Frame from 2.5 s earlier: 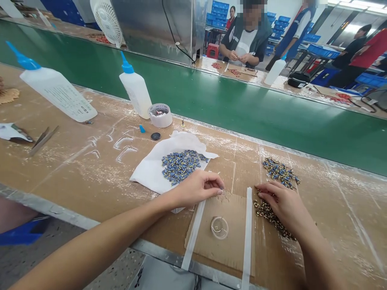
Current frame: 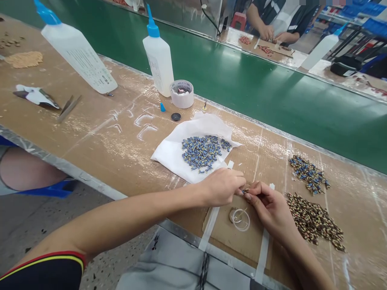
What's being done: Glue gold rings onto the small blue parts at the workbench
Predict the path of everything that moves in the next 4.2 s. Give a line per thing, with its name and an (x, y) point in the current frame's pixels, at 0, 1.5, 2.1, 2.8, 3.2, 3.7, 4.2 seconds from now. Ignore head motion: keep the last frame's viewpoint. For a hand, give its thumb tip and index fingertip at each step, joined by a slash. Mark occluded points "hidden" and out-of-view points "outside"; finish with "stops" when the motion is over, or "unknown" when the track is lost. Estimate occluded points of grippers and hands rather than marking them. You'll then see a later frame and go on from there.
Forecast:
small blue part: (244, 192) (246, 185) (246, 187) (251, 186) (249, 184) (249, 187) (246, 191)
small gold ring: (247, 191) (249, 185) (249, 186) (255, 186) (251, 186) (251, 187) (248, 190)
left hand: (237, 190)/(236, 194) (243, 184)/(242, 190) (243, 186)/(240, 192) (253, 190)/(244, 194) (248, 187)/(240, 193) (244, 186)/(243, 193) (233, 189)/(237, 195)
right hand: (247, 194)/(250, 202) (251, 189)/(249, 194) (251, 189)/(249, 194) (255, 190)/(250, 189) (254, 189)/(251, 188) (254, 190)/(252, 193) (250, 193)/(252, 200)

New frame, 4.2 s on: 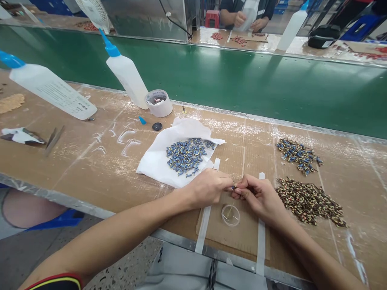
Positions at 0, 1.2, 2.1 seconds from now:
left hand: (221, 188)/(226, 193) (229, 185)/(227, 193) (230, 181)/(227, 190)
right hand: (236, 188)/(240, 195) (238, 185)/(242, 193) (237, 183)/(237, 187)

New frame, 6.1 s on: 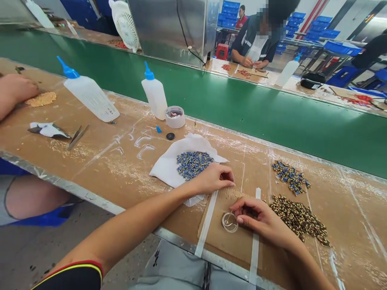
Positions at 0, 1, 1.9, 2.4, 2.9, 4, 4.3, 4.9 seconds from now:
small blue part: (233, 184) (234, 187) (239, 192) (239, 191) (239, 192) (237, 186) (238, 186) (238, 182)
thin wooden glue stick: (233, 218) (231, 216) (249, 187) (246, 188) (244, 191) (231, 217) stops
left hand: (234, 186)/(232, 185) (234, 190)/(233, 186) (241, 196)/(238, 193) (240, 196)/(238, 194) (239, 197)/(238, 195) (239, 188)/(238, 187) (239, 188)/(238, 187) (239, 185)/(240, 186)
right hand: (236, 218)/(232, 213) (235, 217)/(233, 223) (259, 187)/(257, 186) (254, 189)/(253, 187) (250, 192)/(249, 190) (275, 188)/(270, 185) (278, 191)/(276, 191) (276, 188)/(276, 190)

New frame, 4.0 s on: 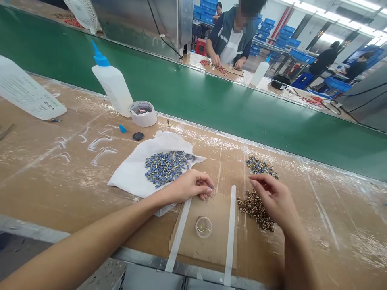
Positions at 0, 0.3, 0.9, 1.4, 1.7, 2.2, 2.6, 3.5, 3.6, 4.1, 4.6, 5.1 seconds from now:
small gold ring: hidden hidden (249, 189) (222, 186) (219, 185) (219, 185) (218, 188) (217, 188) (218, 187) (217, 189) stops
left hand: (214, 193)/(213, 191) (213, 193)/(213, 191) (213, 189)/(215, 190) (212, 186)/(212, 189) (212, 187)/(211, 189) (213, 187)/(213, 190) (211, 187)/(211, 193) (214, 190)/(215, 192) (215, 190)/(215, 191) (212, 190)/(210, 196) stops
right hand: (247, 189)/(243, 186) (252, 190)/(250, 190) (250, 187)/(249, 190) (223, 188)/(222, 187) (220, 187)/(220, 187) (220, 187)/(219, 189) (219, 191)/(220, 196) (220, 190)/(220, 193) (220, 191)/(220, 193) (218, 192)/(216, 194) (217, 195)/(217, 202) (216, 195)/(215, 200)

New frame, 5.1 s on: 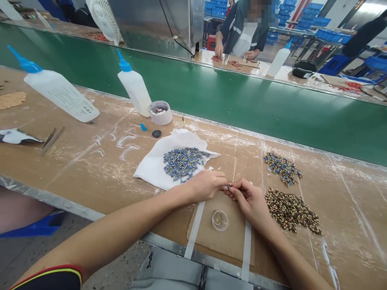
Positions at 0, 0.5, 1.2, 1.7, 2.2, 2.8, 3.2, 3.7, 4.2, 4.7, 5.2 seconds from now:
small blue part: (227, 187) (227, 185) (229, 187) (228, 186) (228, 186) (228, 186) (229, 185) (228, 186) (228, 188) (227, 187) (276, 167)
small gold ring: (230, 185) (230, 185) (231, 185) (230, 184) (231, 185) (230, 185) (231, 184) (230, 186) (231, 188) (230, 186) (279, 166)
left hand: (224, 187)/(222, 191) (225, 186)/(224, 189) (222, 187)/(222, 193) (224, 188)/(223, 192) (224, 186)/(223, 191) (225, 187)/(223, 192) (226, 186)/(223, 191) (224, 187)/(221, 193) (225, 190)/(222, 194) (197, 153)/(198, 158) (204, 163)/(201, 163)
right hand: (231, 189)/(230, 193) (230, 189)/(229, 189) (230, 189)/(231, 195) (230, 188)/(231, 193) (231, 188)/(230, 192) (231, 188)/(230, 193) (230, 190)/(228, 186) (229, 191)/(226, 181) (229, 190)/(226, 187) (232, 188)/(227, 185) (281, 168)/(278, 165)

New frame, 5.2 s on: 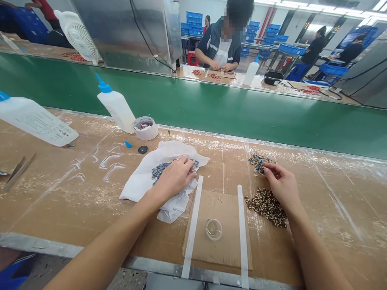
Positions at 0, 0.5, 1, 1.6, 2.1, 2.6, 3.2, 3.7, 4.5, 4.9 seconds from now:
small blue part: hidden (198, 170) (206, 181) (210, 185) (215, 191) (219, 197) stops
thin wooden glue stick: (214, 227) (214, 227) (213, 224) (214, 225) (214, 226) (231, 201) (229, 193) (228, 194) (217, 230) (215, 227)
left hand: (195, 173)/(192, 174) (195, 174)/(194, 177) (202, 185)/(207, 183) (207, 187)/(209, 189) (214, 194)/(214, 193) (218, 199)/(218, 196) (220, 201)/(220, 199) (220, 202)/(220, 200) (216, 200)/(220, 199) (218, 199)/(220, 199)
right hand: (265, 169)/(263, 165) (245, 184)/(240, 181) (214, 224)/(213, 226) (215, 223)/(213, 229) (217, 226)/(215, 233) (236, 194)/(234, 195) (235, 193)/(234, 189) (232, 195)/(230, 193) (220, 229)/(218, 234) (253, 189)/(252, 189)

